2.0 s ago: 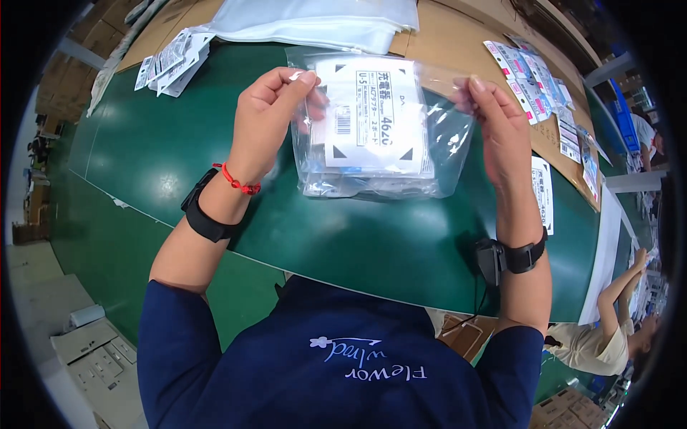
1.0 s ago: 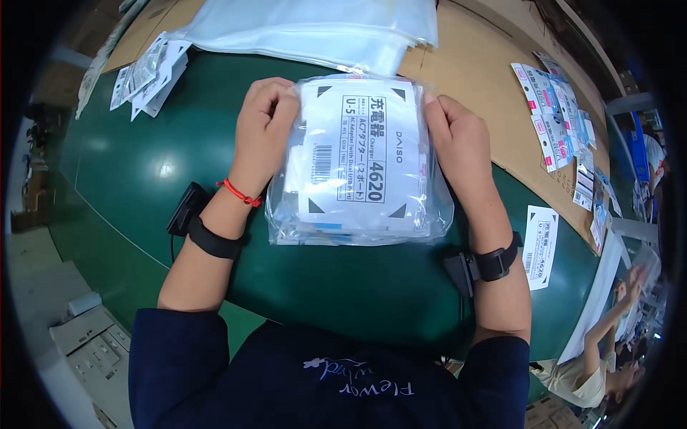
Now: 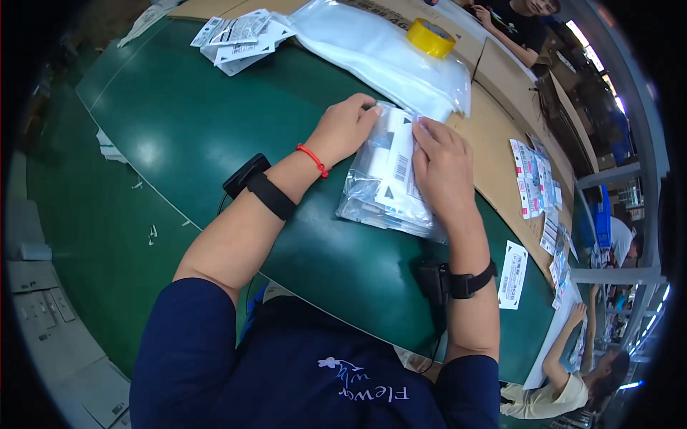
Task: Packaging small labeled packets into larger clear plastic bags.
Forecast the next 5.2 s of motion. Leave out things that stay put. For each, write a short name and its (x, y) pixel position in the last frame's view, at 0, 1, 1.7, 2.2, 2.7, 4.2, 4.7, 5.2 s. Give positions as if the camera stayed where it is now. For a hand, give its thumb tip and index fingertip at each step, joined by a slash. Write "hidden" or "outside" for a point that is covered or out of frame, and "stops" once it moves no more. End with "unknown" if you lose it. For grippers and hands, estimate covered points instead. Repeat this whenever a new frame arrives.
filled clear bag with white Daiso label: (392, 172) (452, 212) (510, 83) (531, 48) stops
large clear plastic bag: hidden hidden hidden hidden hidden (415, 63) (402, 67) (424, 105)
left hand: (378, 107)/(370, 106) (422, 164)/(420, 158) (489, 93)/(469, 70) (494, 126)/(496, 93) (417, 72)/(407, 51) (413, 36)/(406, 39) (415, 69)/(403, 64) (430, 119)/(420, 114)
right hand: (421, 144)/(419, 126) (472, 183)/(460, 169) (445, 179)/(437, 164) (447, 179)/(437, 164) unknown

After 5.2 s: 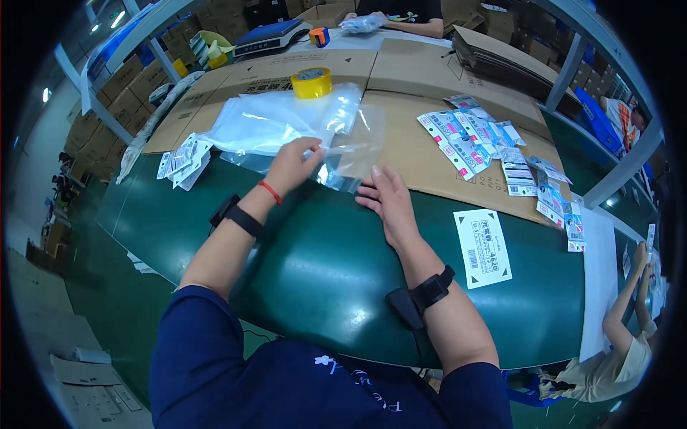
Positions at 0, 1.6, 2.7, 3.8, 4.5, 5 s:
large clear plastic bag: (306, 145) (307, 224) (319, 218) stops
left hand: (322, 151)/(317, 151) (317, 197)/(307, 167) (290, 200)/(278, 174) (366, 243)/(379, 209) (363, 240)/(379, 207) (343, 186)/(366, 178)
right hand: (374, 175)/(376, 168) (381, 178)/(382, 178) (341, 222)/(350, 189) (518, 140)/(539, 123) (496, 160)/(512, 147) (447, 173)/(423, 138)

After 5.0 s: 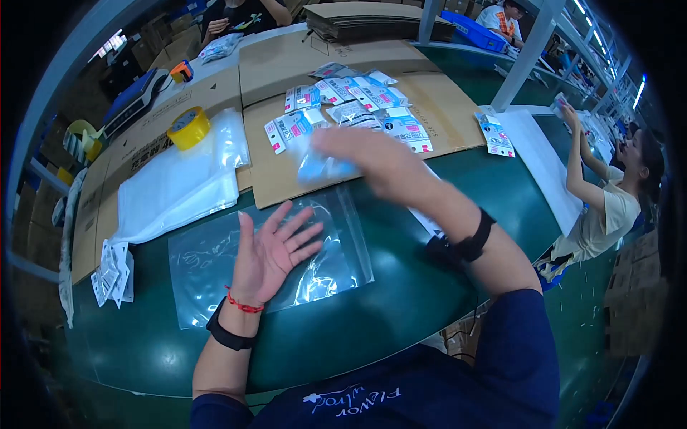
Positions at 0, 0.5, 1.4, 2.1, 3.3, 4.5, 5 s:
bunch of USB charger packets: (325, 161) (304, 208) (306, 220) (328, 229) hidden (296, 231) (292, 235)
left hand: (273, 221)/(289, 199) (299, 230)/(295, 218) (290, 221)/(302, 215) (306, 225)/(327, 211) unknown
right hand: (365, 154)/(328, 132) (391, 164)/(396, 137) (468, 131)/(467, 112) (369, 203)/(344, 202) (400, 194)/(396, 179) (344, 206)/(323, 181) (339, 264)/(293, 247)

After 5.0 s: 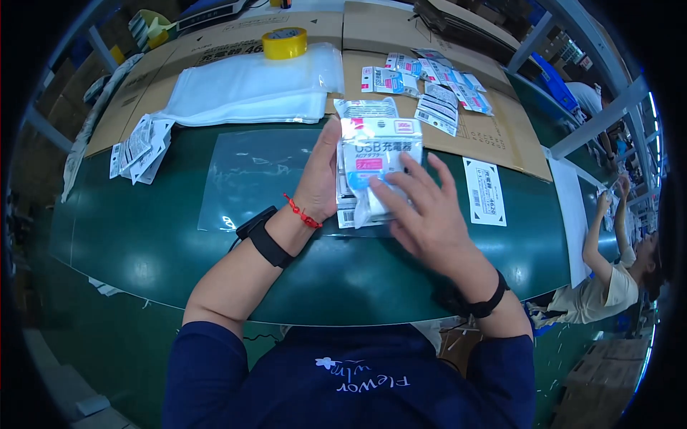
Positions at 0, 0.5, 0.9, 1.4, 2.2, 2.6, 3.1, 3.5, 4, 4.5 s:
large clear plastic bag: (295, 180) (295, 180) (295, 180) (332, 203) (353, 201) (342, 213) (364, 213) (375, 188) (395, 215) (378, 234)
bunch of USB charger packets: (376, 166) (394, 184) (474, 181) (470, 216) (441, 259) (417, 263) (405, 222) (419, 202) (395, 198) (359, 205)
left hand: (349, 125)/(367, 111) (387, 160)/(380, 125) (386, 206)/(385, 164) (406, 223)/(394, 213) (420, 228)/(419, 221) (430, 253)/(436, 244) (443, 299)/(455, 281) (426, 278)/(431, 273) (441, 325)/(447, 320) (451, 363)/(467, 352)
right hand: (402, 213)/(378, 175) (414, 187)/(409, 164) (491, 176)/(479, 168) (481, 206)/(470, 197) (432, 242)/(424, 237) (418, 244)/(409, 235) (421, 241)/(410, 228) (431, 196)/(419, 194) (422, 197)/(408, 196) (378, 208)/(373, 187)

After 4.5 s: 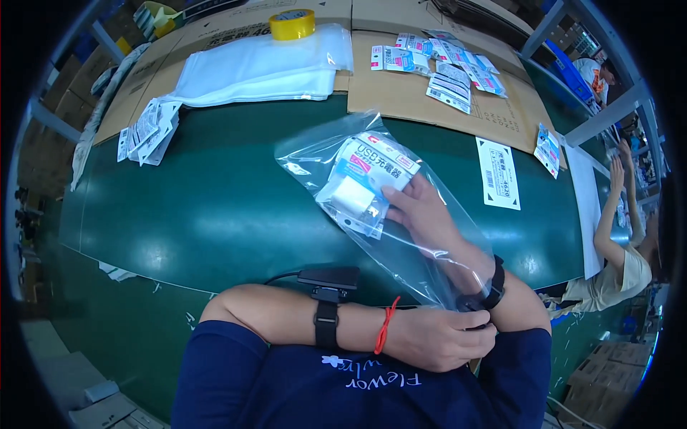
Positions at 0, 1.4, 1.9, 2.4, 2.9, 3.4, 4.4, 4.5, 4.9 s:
large clear plastic bag: (386, 209) (383, 224) (387, 212) (381, 209) (388, 211) (386, 201) (378, 201) stops
bunch of USB charger packets: (368, 180) (329, 175) (334, 168) (330, 164) (315, 158) (298, 160) stops
blue and white USB charger packet: (547, 150) (547, 150) (547, 150) (547, 150) (547, 150) (550, 142) (343, 120) (336, 119) (359, 138)
stack of USB charger packets with printed backs: (450, 87) (450, 87) (450, 87) (450, 87) (450, 87) (450, 87) (444, 94) (442, 101) (442, 105)
left hand: (459, 350)/(475, 339) (320, 150)/(305, 121) (330, 163)/(310, 130) (330, 149)/(317, 120) (328, 168)/(334, 133) (402, 249)/(419, 203) (332, 135)/(343, 123) (330, 135)/(341, 123) (347, 139)/(358, 128)
right hand: (387, 184)/(383, 164) (379, 193)/(367, 182) (373, 186)/(363, 164) (370, 194)/(357, 163) (457, 249)/(442, 238) (544, 165)/(546, 156) (439, 125)/(438, 104) (446, 127)/(445, 106) (442, 100)/(457, 80)

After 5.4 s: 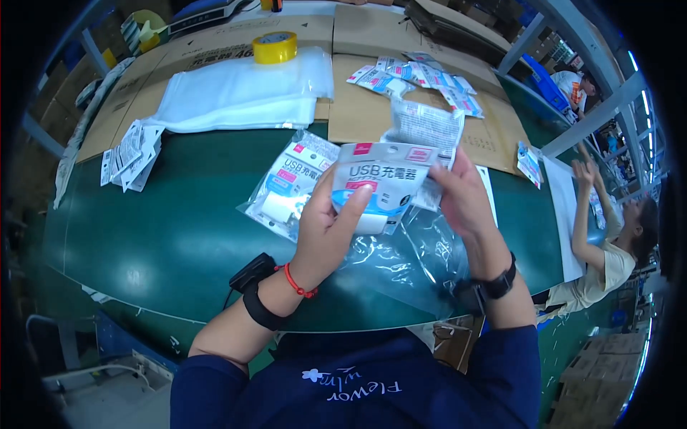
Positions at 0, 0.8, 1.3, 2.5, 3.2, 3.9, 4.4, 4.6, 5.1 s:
large clear plastic bag: (360, 231) (360, 231) (360, 231) (383, 221) (361, 232) (375, 232) (383, 235) (382, 233) (402, 236)
bunch of USB charger packets: (290, 184) (290, 184) (290, 184) (290, 184) (307, 192) (313, 186) (342, 182) (341, 186) (345, 180)
blue and white USB charger packet: (381, 188) (423, 246) (462, 244) (464, 273) (384, 242) (368, 203) (349, 180) (347, 183) (357, 174)
stack of USB charger packets with printed backs: (424, 134) (426, 204) (468, 226) (461, 278) (380, 230) (370, 207) (351, 182) (348, 186) (356, 179)
left hand: (364, 191)/(365, 173) (401, 228)/(400, 214) (415, 222)/(412, 215) (438, 280)/(439, 276) (445, 310)/(451, 303) (448, 327)/(457, 314) (448, 355)/(454, 343) (448, 306)/(453, 280) (359, 194)/(345, 146)
right hand: (430, 164)/(426, 133) (429, 225)/(422, 203) (485, 225)/(481, 208) (453, 256)/(449, 221) (388, 220)/(372, 201) (394, 206)/(383, 206) (374, 186)/(364, 184) (383, 195)/(373, 191) (384, 180)/(372, 176)

